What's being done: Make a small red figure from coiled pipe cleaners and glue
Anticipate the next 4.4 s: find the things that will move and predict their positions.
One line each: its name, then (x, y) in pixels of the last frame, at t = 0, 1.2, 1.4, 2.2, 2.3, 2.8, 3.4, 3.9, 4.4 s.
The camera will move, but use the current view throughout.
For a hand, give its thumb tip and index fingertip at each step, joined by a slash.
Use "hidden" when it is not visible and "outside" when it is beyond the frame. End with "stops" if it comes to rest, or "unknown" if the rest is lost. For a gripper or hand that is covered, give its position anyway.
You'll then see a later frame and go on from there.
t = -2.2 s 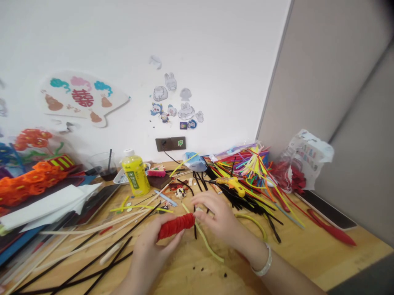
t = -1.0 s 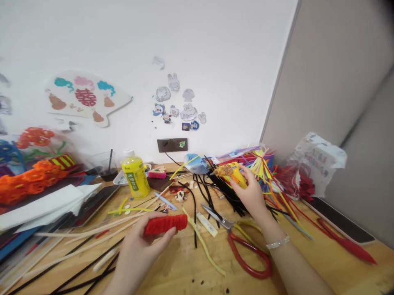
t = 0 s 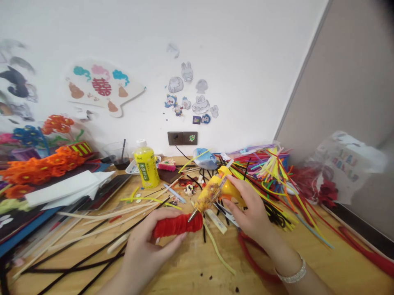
red coiled pipe cleaner piece: (178, 225) (178, 224) (177, 225) (181, 229) (181, 232) (182, 235) (184, 238) (186, 236) (188, 232)
yellow hot glue gun: (215, 188) (219, 187) (232, 174) (252, 187) stops
left hand: (181, 230)/(177, 217) (180, 229)/(176, 217) (180, 229)/(176, 217) (185, 232)/(183, 223) (186, 234)/(184, 224) (186, 236)/(184, 228) (187, 239)/(187, 232) (189, 242)/(187, 230) (190, 232)/(185, 228)
right hand: (226, 198)/(226, 176) (231, 195)/(230, 176) (235, 186)/(244, 166) (200, 229)/(199, 223) (200, 231)/(199, 222) (195, 238)/(197, 223) (193, 239)/(197, 222) (194, 241)/(198, 221) (199, 237)/(199, 218)

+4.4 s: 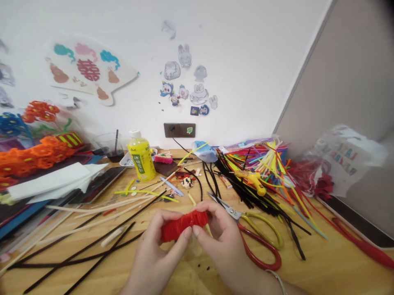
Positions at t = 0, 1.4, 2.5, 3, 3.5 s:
right hand: (196, 231)/(196, 212) (197, 234)/(195, 219) (197, 234)/(194, 221) (196, 235)/(193, 221) (195, 234)/(193, 219)

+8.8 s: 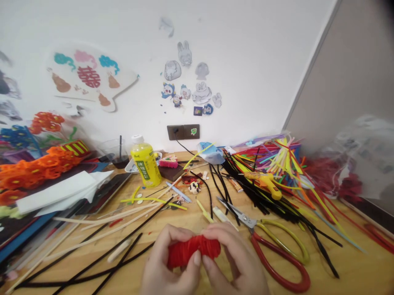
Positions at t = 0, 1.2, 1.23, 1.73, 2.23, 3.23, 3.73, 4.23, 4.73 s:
red coiled pipe cleaner piece: (193, 249) (196, 232) (195, 231) (183, 217) (185, 214) (193, 224) (195, 225) stops
left hand: (202, 241)/(193, 243) (202, 236)/(194, 226) (201, 235)/(193, 224) (189, 217)/(180, 208) (190, 217)/(181, 206) (196, 220)/(195, 218) (200, 224)/(201, 216) (202, 228)/(202, 228) (205, 231)/(201, 229)
right hand: (209, 253)/(205, 236) (207, 232)/(202, 215) (206, 231)/(201, 214) (207, 215)/(201, 202) (289, 201)/(288, 203) (202, 234)/(195, 219) (206, 233)/(203, 211) (212, 231)/(206, 229) (214, 228)/(207, 232)

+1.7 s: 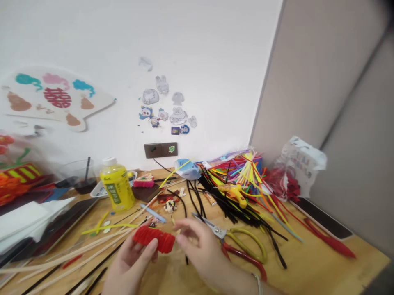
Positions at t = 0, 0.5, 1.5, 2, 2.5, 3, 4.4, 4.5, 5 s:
red coiled pipe cleaner piece: (155, 239) (158, 237) (165, 245) (166, 245) (170, 243) (167, 245) (170, 251) (168, 253) (167, 255)
left hand: (160, 237)/(153, 230) (161, 237)/(155, 229) (167, 239)/(167, 238) (171, 242)/(173, 235) (171, 245)/(173, 246) (174, 248)/(172, 248) (173, 257)/(175, 243) (174, 258)/(174, 246) (173, 256)/(174, 249)
right hand: (179, 233)/(174, 221) (254, 209)/(254, 211) (174, 255)/(168, 239) (178, 252)/(175, 230) (182, 248)/(176, 247) (184, 244)/(177, 249) (175, 250)/(180, 230) (174, 253)/(180, 232) (175, 255)/(178, 236)

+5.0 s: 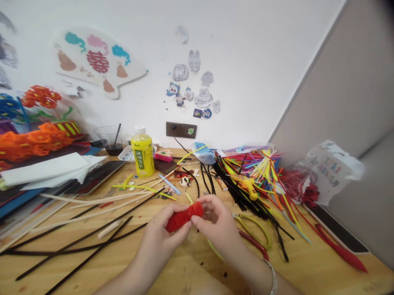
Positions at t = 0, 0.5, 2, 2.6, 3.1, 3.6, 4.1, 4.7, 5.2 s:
red coiled pipe cleaner piece: (185, 217) (185, 217) (222, 178) (221, 179) (221, 179) (211, 188) (195, 206) (192, 210) (193, 210)
small black, cream and red figure head: (185, 181) (185, 181) (139, 177) (138, 181) (142, 179) (144, 179) stops
left hand: (191, 220)/(192, 214) (189, 220)/(192, 216) (137, 183)/(145, 168) (137, 173)/(135, 173) (136, 172)/(136, 169) (147, 168)/(147, 167) (193, 214)/(195, 203) (192, 216)/(197, 207) (195, 215)/(199, 207)
right hand: (193, 219)/(195, 205) (192, 220)/(194, 206) (227, 180)/(228, 177) (225, 181)/(228, 178) (225, 182)/(227, 178) (216, 189)/(218, 184) (201, 208)/(202, 201) (197, 214)/(199, 205) (197, 214)/(198, 206)

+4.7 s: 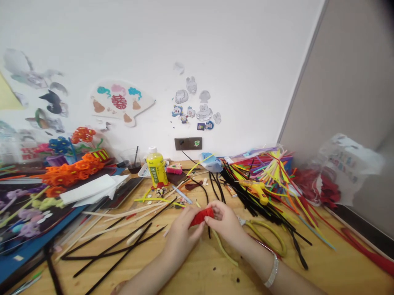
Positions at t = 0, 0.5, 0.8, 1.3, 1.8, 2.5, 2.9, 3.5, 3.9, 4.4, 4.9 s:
red coiled pipe cleaner piece: (201, 216) (202, 217) (202, 217) (203, 219) (204, 220) (203, 220) (199, 217) (196, 213) (191, 208) (188, 204) (188, 204)
left hand: (202, 222)/(206, 213) (204, 222)/(208, 213) (203, 222)/(207, 215) (204, 225)/(208, 217) (204, 225)/(208, 217) (204, 225)/(208, 217) (204, 220)/(206, 215) (202, 214)/(193, 200) (199, 208)/(189, 200) (196, 204)/(188, 198) (197, 204)/(188, 198)
right hand: (206, 220)/(206, 211) (206, 220)/(206, 212) (206, 220)/(205, 213) (207, 223)/(206, 216) (207, 223)/(206, 216) (207, 222)/(207, 214) (207, 221)/(206, 211) (204, 216)/(207, 210) (224, 195)/(221, 195) (245, 188)/(240, 187) (277, 192)/(273, 190)

